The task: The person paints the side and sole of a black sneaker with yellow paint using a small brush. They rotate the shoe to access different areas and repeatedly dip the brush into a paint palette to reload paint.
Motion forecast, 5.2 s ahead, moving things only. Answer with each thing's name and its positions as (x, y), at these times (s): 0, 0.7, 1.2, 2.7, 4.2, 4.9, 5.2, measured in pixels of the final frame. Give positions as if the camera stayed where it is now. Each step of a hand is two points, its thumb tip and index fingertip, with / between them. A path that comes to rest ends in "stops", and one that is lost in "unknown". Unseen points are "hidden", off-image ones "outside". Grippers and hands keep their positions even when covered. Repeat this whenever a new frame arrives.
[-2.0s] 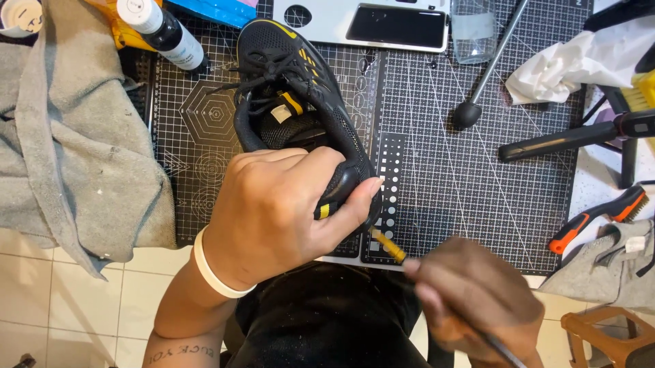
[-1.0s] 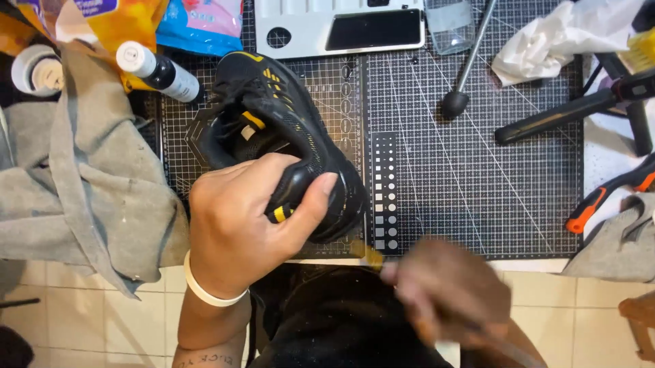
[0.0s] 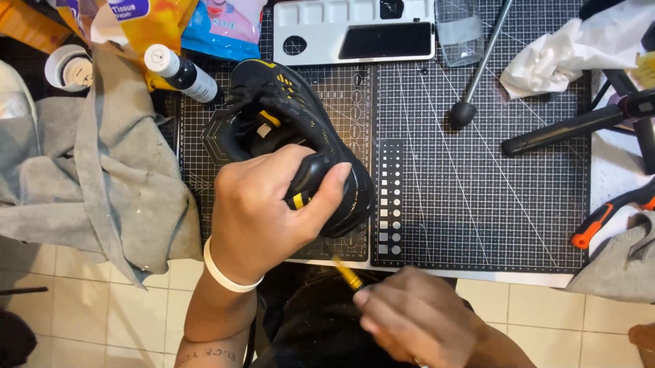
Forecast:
black sneaker with yellow accents: (290, 138) (277, 140) (272, 140) (278, 142) (283, 144) (286, 141) (289, 141)
small paintbrush with gold ferrule: (389, 322) (371, 307) (389, 300) (430, 294) (388, 308) (404, 301) (435, 295)
left hand: (341, 164)/(306, 189) (350, 163)/(310, 186) (353, 165)/(309, 188) (347, 151)/(301, 186) (359, 155)/(314, 187) (360, 152)/(315, 184) (361, 153)/(321, 178)
right hand: (378, 319)/(371, 298) (354, 309)/(354, 286) (381, 295)/(375, 274) (411, 284)/(405, 261) (375, 292)/(371, 276) (391, 295)/(386, 270) (418, 277)/(412, 253)

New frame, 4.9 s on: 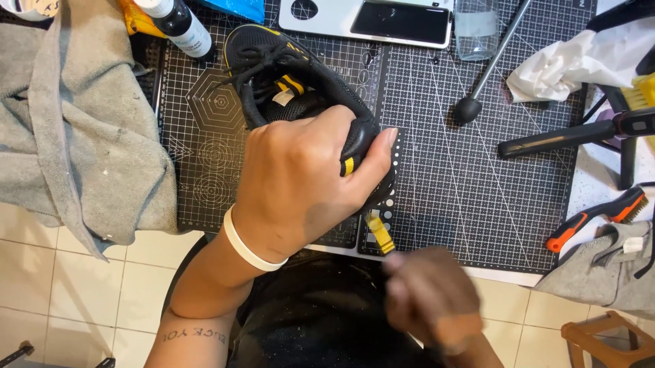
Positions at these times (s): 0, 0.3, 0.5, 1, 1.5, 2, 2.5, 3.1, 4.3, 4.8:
black sneaker with yellow accents: (307, 107) (310, 108) (317, 108) (335, 123) (320, 139) (274, 152) (269, 129) (315, 112) (303, 117) (304, 109)
small paintbrush with gold ferrule: (409, 291) (438, 287) (436, 291) (379, 308) (565, 190) outside outside (465, 188) (452, 174) (444, 196)
left hand: (388, 130)/(334, 160) (389, 131)/(340, 154) (387, 130)/(334, 159) (390, 119)/(333, 157) (395, 240)/(375, 202) (323, 192)/(326, 197) (344, 173)/(329, 155) (354, 110)/(312, 95) (351, 120)/(316, 104) (351, 112)/(312, 98)
right hand: (396, 284)/(392, 258) (423, 268)/(416, 243) (410, 276)/(403, 272) (374, 309)/(367, 295) (562, 166)/(548, 160) outside outside (444, 172)/(430, 168) (425, 151)/(414, 158) (417, 162)/(415, 180)

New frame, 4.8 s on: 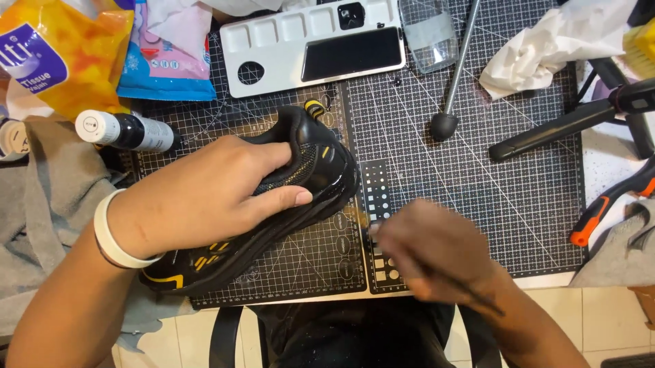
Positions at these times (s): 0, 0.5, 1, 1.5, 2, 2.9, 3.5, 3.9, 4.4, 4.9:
black sneaker with yellow accents: (261, 210) (269, 209) (270, 211) (261, 213) (250, 216) (243, 218) (242, 218) (259, 207) (249, 211) (221, 233)
small paintbrush with gold ferrule: (425, 266) (446, 213) (427, 274) (434, 237) (379, 287) (383, 277) (367, 283) (463, 250) outside outside
left hand: (308, 199)/(267, 191) (308, 195)/(259, 188) (309, 197)/(257, 188) (308, 198)/(256, 189) (302, 198)/(253, 188) (301, 200)/(257, 190) (299, 200)/(258, 193) (292, 215)/(263, 211) (299, 246)/(282, 234) (248, 210)/(233, 207)
right hand: (389, 232)/(392, 251) (408, 202)/(401, 218) (401, 254)/(392, 261) (400, 221)/(393, 230) (361, 286)/(347, 267) (360, 269)/(350, 270) (340, 266)/(330, 257) (442, 226)/(417, 229) outside outside

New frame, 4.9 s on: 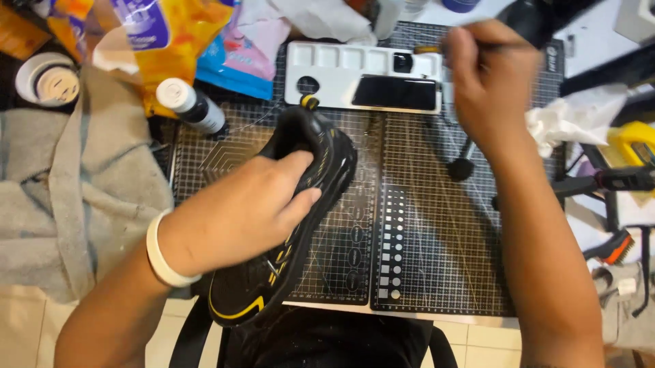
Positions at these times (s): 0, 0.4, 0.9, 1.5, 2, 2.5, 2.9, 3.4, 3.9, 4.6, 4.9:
black sneaker with yellow accents: (287, 210) (267, 203) (257, 205) (254, 203) (254, 204) (253, 203) (258, 203) (263, 201) (265, 198) stops
small paintbrush with gold ferrule: (476, 47) (397, 256) (360, 279) (378, 220) (370, 227) (367, 235) (382, 210) (401, 189) (355, 273) (350, 281) (368, 255)
left hand: (317, 194)/(300, 189) (294, 180)/(270, 176) (284, 175)/(258, 170) (282, 174)/(258, 170) (283, 176)/(259, 172) (283, 177)/(257, 174) (287, 179)/(261, 174) (287, 178)/(264, 173) (285, 175)/(265, 170) (281, 174)/(258, 171) (282, 173)/(265, 167)
right hand: (454, 31)/(444, 50) (371, 243)/(360, 243) (334, 264)/(329, 264) (353, 208)/(348, 215) (343, 215)/(339, 214) (339, 224)/(334, 216) (354, 190)/(355, 190) (376, 168)/(366, 181) (340, 270)/(328, 264) (323, 278)/(318, 274) (334, 249)/(327, 249)

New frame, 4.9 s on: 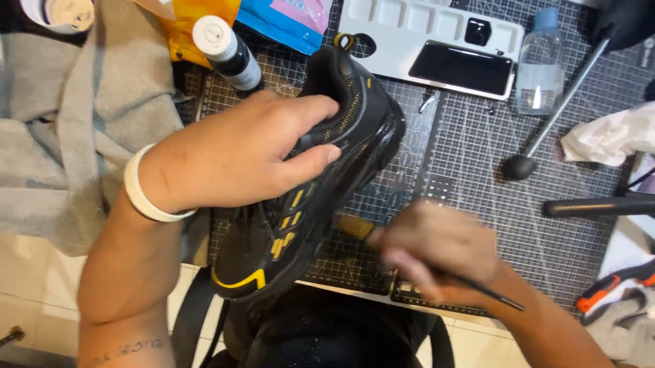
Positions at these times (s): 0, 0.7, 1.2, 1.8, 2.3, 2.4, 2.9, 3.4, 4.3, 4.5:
small paintbrush with gold ferrule: (430, 266) (575, 14) (591, 99) (421, 287) (464, 226) (457, 246) (444, 260) (464, 224) (438, 272) (506, 186)
left hand: (334, 153)/(312, 142) (341, 171)/(328, 135) (334, 161)/(309, 140) (336, 160)/(318, 130) (336, 160)/(325, 124) (335, 160)/(329, 120) stops
right hand: (390, 254)/(377, 249) outside/(525, 23) (556, 81)/(528, 101) (392, 262)/(379, 263) (438, 204)/(421, 223) (423, 222)/(410, 218) (404, 240)/(395, 247) (427, 194)/(419, 193) (419, 238)/(401, 250) (477, 162)/(457, 166)

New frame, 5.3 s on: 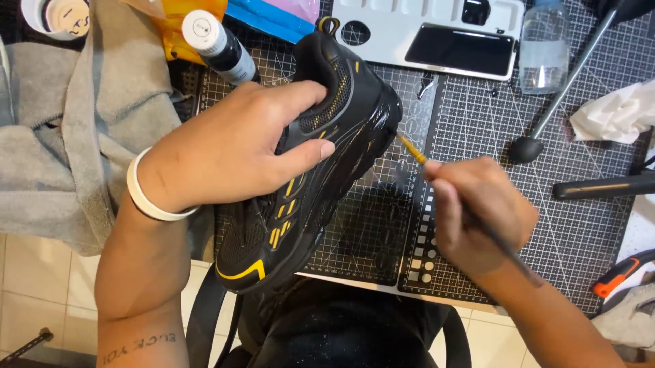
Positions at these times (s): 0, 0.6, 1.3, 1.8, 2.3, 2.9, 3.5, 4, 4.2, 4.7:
black sneaker with yellow accents: (305, 167) (301, 169) (297, 169) (330, 196) (337, 198) (315, 180) (310, 181) (310, 177) stops
small paintbrush with gold ferrule: (469, 210) (406, 290) (394, 310) outside outside (543, 205) (419, 319) (395, 341) (440, 291) (432, 310)
left hand: (327, 146)/(314, 118) (325, 148)/(303, 125) (326, 148)/(304, 126) (343, 241)/(358, 155) (382, 234)/(338, 200) (348, 194)/(292, 178) (336, 182)/(280, 167) (334, 182)/(278, 168) (334, 180)/(276, 168) (332, 181)/(281, 169)
right hand: (433, 193)/(420, 197) (374, 275)/(360, 275) (371, 305)/(357, 297) outside outside/(538, 1) (530, 198)/(501, 209) (394, 307)/(398, 312) (392, 333)/(372, 323) (408, 272)/(403, 269) (402, 291)/(389, 295)

